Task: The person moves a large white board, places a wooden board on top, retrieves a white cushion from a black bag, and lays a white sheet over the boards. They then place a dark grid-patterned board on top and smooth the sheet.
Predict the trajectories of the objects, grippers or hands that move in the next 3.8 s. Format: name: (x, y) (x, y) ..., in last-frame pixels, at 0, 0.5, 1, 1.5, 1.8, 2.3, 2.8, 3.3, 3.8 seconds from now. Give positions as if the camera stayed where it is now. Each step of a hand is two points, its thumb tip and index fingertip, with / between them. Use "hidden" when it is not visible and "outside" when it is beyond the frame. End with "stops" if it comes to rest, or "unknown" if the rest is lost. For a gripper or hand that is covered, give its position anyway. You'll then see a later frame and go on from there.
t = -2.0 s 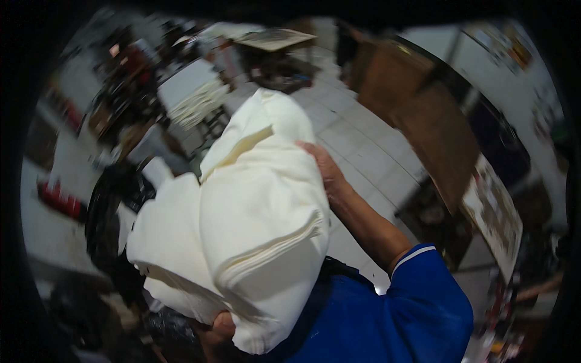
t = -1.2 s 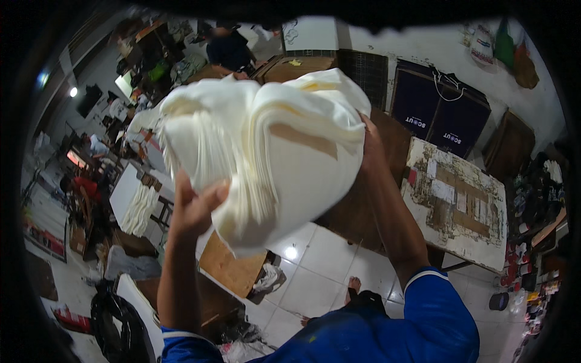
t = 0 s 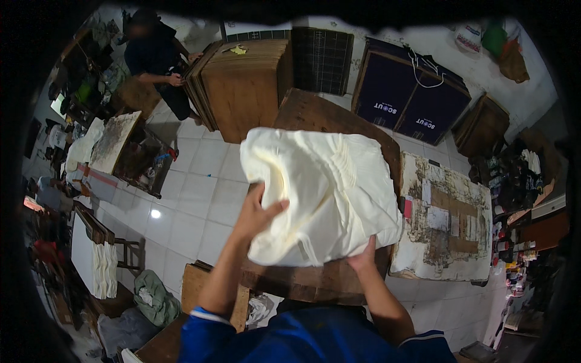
stack of cream fabric shirts: (320, 195) (331, 170) (314, 176) (315, 186) (317, 211) (316, 234) (299, 252) (299, 252) hidden
left hand: (285, 202)/(278, 187) (244, 200)/(227, 187) (304, 221)/(300, 217) (282, 222)/(300, 215) (256, 279)/(273, 267) (237, 302)/(248, 287) (299, 352)/(299, 351) outside outside
right hand: (374, 228)/(355, 222) (362, 233)/(355, 238) (332, 155)/(339, 147) (355, 212)/(361, 202) (334, 301)/(324, 291) (329, 267)/(326, 247) (332, 254)/(329, 236) (272, 296)/(266, 286) outside

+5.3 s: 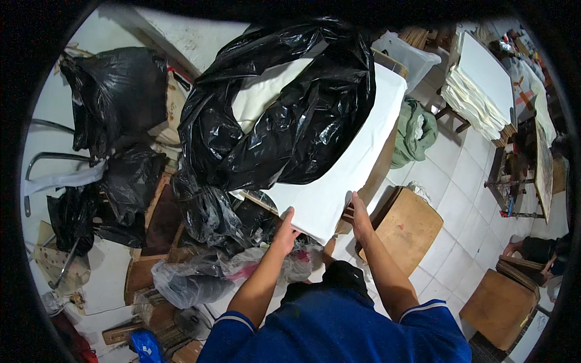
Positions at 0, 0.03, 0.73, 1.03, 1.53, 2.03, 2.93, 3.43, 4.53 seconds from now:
stack of grid boards with white shirts: (322, 154) (322, 153) (313, 152) (295, 158) (307, 146) (339, 171) (343, 271) (327, 247) (327, 237)
large black plastic bag: (277, 107) (277, 107) (276, 86) (270, 78) (258, 80) (210, 95) (251, 167) stops
left hand: (291, 209)/(293, 208) (292, 209)/(293, 208) (278, 205)/(290, 198) (259, 196)/(274, 189) (251, 199)/(266, 192) (252, 266)/(290, 250) (265, 362)/(289, 350) (268, 317)/(281, 308) (269, 325)/(275, 318)
right hand: (357, 194)/(347, 200) (355, 191)/(345, 198) (349, 184)/(341, 193) (385, 130)/(365, 128) (379, 94)/(373, 95) (444, 75)/(432, 81) (454, 278)/(446, 266) (393, 290)/(380, 282) (420, 150)/(414, 154)

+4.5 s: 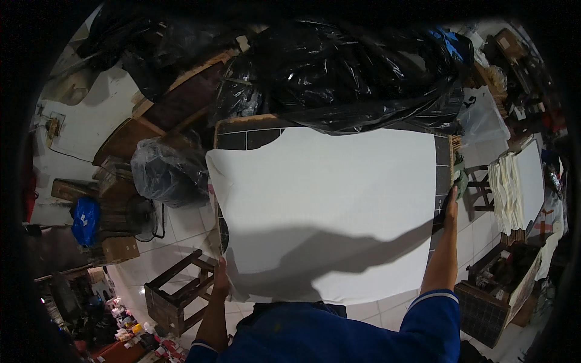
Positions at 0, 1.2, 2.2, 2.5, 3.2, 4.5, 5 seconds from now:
stack of grid boards with white shirts: (331, 209) outside (151, 315) (154, 331) (155, 355) outside outside
left hand: (221, 258)/(229, 256) (192, 360)/(196, 346) outside/(199, 354) outside/(206, 361) outside outside outside

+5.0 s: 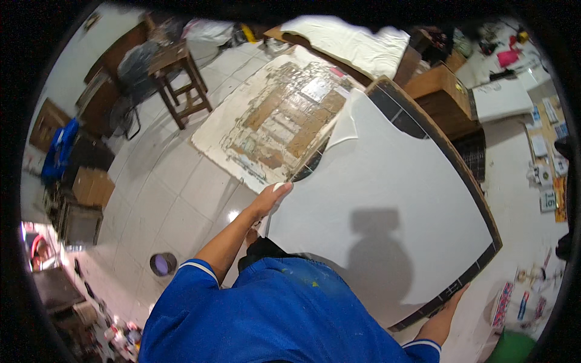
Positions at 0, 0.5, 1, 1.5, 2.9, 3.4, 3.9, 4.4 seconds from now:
stack of grid boards with white shirts: (381, 204) (338, 179) (305, 162) (297, 154) (297, 161) (291, 155) (291, 154) (299, 154)
left hand: (289, 185)/(289, 192) (246, 236)/(254, 231) (259, 254)/(266, 246) (268, 252)/(273, 244) (269, 263)/(273, 251) (282, 270)/(279, 271) (264, 261)/(262, 263) (269, 264)/(272, 254)

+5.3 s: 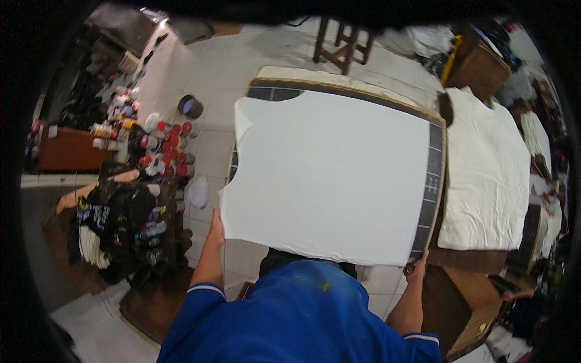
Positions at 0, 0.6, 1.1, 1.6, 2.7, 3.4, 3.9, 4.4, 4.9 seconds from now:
left hand: (215, 206)/(230, 206) (275, 166)/(271, 145) (233, 196)/(224, 190) (234, 210)/(236, 209) (215, 203)/(218, 203) (378, 147)/(384, 131) (401, 134)/(404, 121) stops
right hand: (428, 251)/(415, 255) (406, 275)/(401, 281) (419, 270)/(412, 273) (424, 252)/(426, 263) (412, 257)/(418, 269) (396, 157)/(405, 145) (406, 132)/(408, 120) stops

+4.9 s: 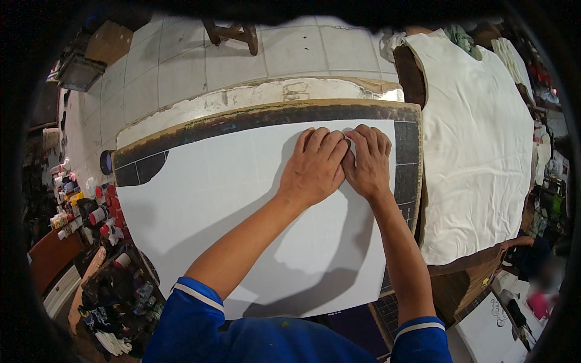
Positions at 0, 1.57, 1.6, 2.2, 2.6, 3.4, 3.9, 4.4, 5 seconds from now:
left hand: (340, 165)/(344, 145) (293, 191)/(284, 152) (293, 191)/(283, 152) (273, 269)/(273, 245) (261, 319)/(270, 308) (281, 315)/(289, 304) (320, 319)/(335, 313) (303, 318)/(313, 308) (288, 321)/(293, 308)
right hand: (350, 151)/(350, 135) (306, 186)/(308, 151) (305, 186)/(305, 152) (306, 261)/(314, 241) (298, 307)/(308, 293) (337, 313)/(340, 310) (319, 318)/(315, 316) (290, 328)/(289, 326) (280, 329)/(280, 325)

